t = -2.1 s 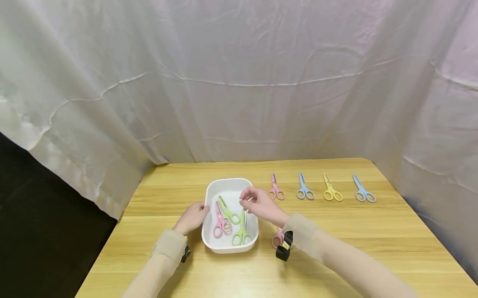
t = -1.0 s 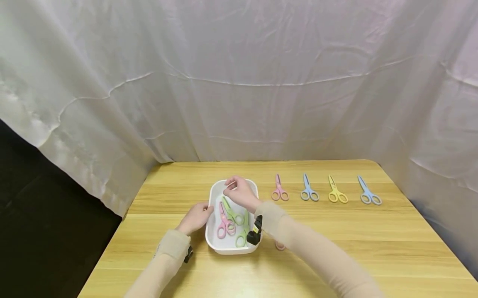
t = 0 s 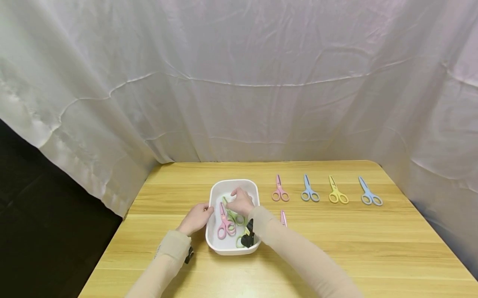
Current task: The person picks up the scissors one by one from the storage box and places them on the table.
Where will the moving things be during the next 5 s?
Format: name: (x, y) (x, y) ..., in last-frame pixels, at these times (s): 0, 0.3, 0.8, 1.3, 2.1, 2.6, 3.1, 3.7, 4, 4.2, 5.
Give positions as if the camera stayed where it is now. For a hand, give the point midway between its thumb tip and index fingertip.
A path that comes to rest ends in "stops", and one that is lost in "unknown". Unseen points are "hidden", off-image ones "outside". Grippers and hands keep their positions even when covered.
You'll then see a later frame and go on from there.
green scissors: (232, 214) (232, 214) (232, 214) (232, 214) (232, 214) (232, 213) (232, 212) (233, 212) (232, 212) (232, 210) (233, 204)
right hand: (230, 202) (233, 206) (233, 208) (232, 210) (232, 215) (231, 213) (232, 213) (233, 213) (232, 212) (231, 212) (229, 204)

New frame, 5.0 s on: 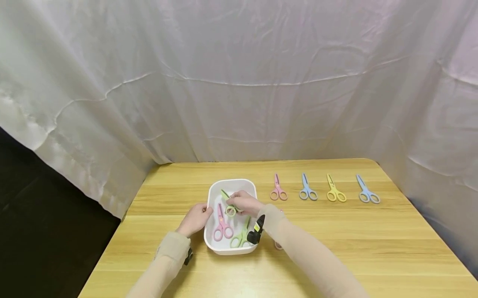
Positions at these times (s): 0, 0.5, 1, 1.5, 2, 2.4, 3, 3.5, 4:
green scissors: (231, 204) (233, 201) (240, 198) (247, 199) (252, 200) (259, 201) (268, 204) (277, 206) (285, 208)
right hand: (228, 204) (230, 200) (238, 198) (244, 198) (250, 199) (255, 199) (266, 202) (274, 205) (283, 206)

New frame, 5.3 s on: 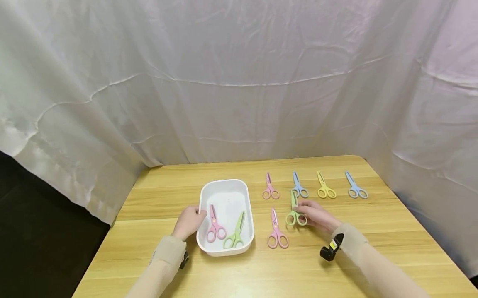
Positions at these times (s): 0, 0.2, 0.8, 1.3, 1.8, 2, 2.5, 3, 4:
green scissors: (295, 211) (297, 213) (303, 218) (306, 223) (308, 224) stops
right hand: (295, 211) (297, 211) (302, 215) (306, 221) (308, 221) (309, 222) stops

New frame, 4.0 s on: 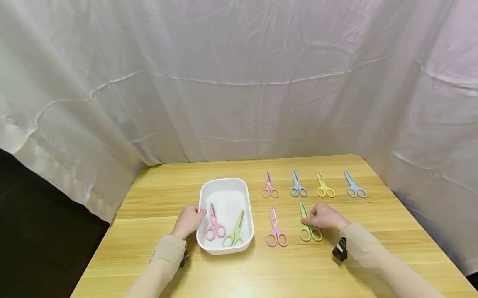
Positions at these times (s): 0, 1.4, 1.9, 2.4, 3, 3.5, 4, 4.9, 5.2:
right hand: (310, 223) (293, 213) (280, 212) (265, 210) (245, 209) (229, 213) (219, 209) (218, 213) (215, 215)

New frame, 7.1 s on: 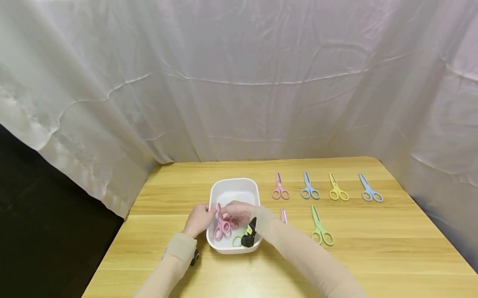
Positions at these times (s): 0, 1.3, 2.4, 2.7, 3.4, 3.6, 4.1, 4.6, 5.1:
right hand: (220, 217) (221, 217) (223, 216) (221, 217) (216, 219) (214, 221) (211, 221) (212, 222) (218, 218)

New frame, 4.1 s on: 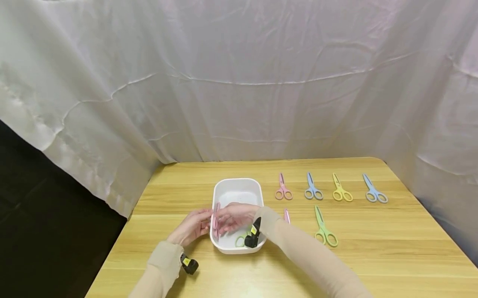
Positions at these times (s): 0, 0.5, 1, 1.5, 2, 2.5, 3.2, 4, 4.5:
pink scissors: (217, 221) (217, 220) (224, 217) (231, 210) (245, 202) (268, 194) (296, 193) (327, 193) (344, 196)
right hand: (214, 221) (215, 222) (221, 218) (228, 210) (242, 201) (264, 194) (292, 193) (322, 192) (340, 194)

